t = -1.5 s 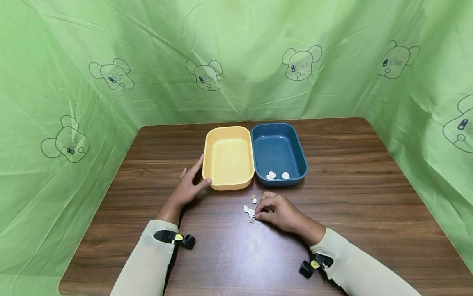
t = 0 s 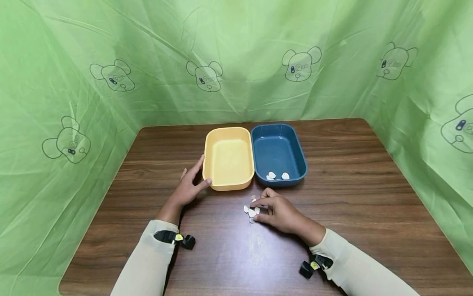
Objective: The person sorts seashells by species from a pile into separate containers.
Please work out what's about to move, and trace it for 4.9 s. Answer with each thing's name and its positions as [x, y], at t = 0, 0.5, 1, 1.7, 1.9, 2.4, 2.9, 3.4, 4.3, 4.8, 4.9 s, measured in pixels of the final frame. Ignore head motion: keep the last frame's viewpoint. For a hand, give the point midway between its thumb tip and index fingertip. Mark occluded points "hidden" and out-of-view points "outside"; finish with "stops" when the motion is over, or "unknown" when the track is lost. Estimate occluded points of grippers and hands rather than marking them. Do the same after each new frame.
larger white seashell: [251, 213] [251, 213] [251, 213] [252, 213] [252, 212] [251, 210] [252, 207] [256, 198] [271, 175] [279, 168] [280, 167]
right hand: [251, 215] [250, 215] [250, 216] [251, 216] [250, 215] [251, 214] [250, 210] [255, 201] [270, 177] [278, 170] [279, 170]

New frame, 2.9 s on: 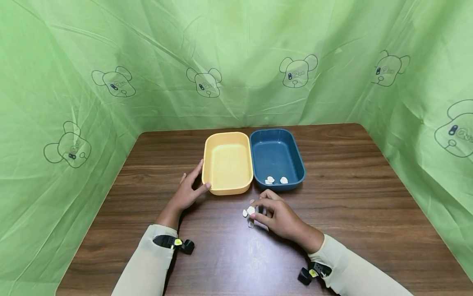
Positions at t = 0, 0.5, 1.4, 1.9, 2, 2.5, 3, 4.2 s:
larger white seashell: [251, 210] [255, 201] [270, 178] [277, 172] [278, 171] [278, 180] stops
right hand: [249, 214] [254, 205] [269, 181] [276, 174] [277, 173] [280, 168] [278, 173] [259, 204]

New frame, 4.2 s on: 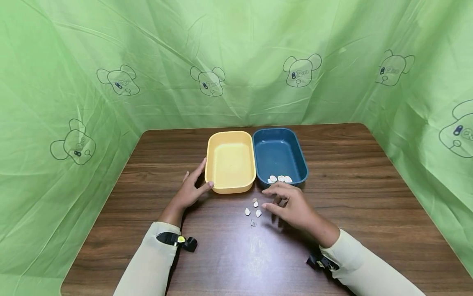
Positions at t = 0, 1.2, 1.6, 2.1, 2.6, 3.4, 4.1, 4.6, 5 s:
right hand: [262, 202] [259, 214] [258, 214] [257, 216] [258, 216] [257, 216] [257, 214] [258, 211] [258, 209]

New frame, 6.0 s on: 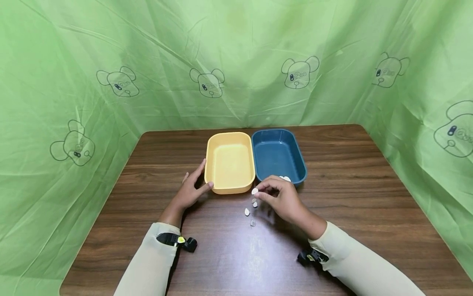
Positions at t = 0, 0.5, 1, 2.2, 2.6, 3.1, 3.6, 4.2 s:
small white oval seashell: [255, 192] [254, 182] [251, 172] [243, 164] [245, 170] [246, 178] stops
right hand: [254, 195] [252, 184] [249, 174] [242, 165] [241, 161] [244, 162] [248, 170] [252, 187]

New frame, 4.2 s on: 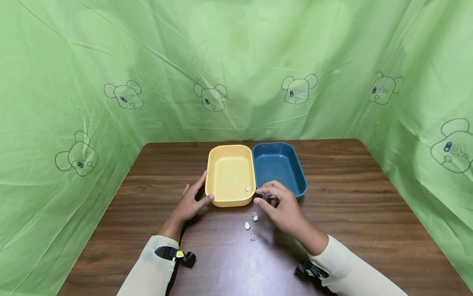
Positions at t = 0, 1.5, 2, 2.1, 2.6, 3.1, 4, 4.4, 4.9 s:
right hand: [253, 198] [258, 220] stops

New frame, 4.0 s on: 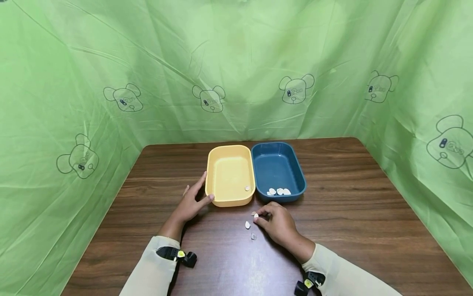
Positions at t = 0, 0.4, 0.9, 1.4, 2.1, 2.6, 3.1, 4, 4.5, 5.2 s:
small white rounded seashell: [256, 216] [257, 215] [256, 214] [253, 214] [249, 208] [249, 195] [247, 186] [241, 173] hidden hidden
right hand: [255, 220] [256, 220] [255, 219] [251, 219] [247, 212] [247, 199] [245, 187] [239, 174] [240, 170] [245, 172]

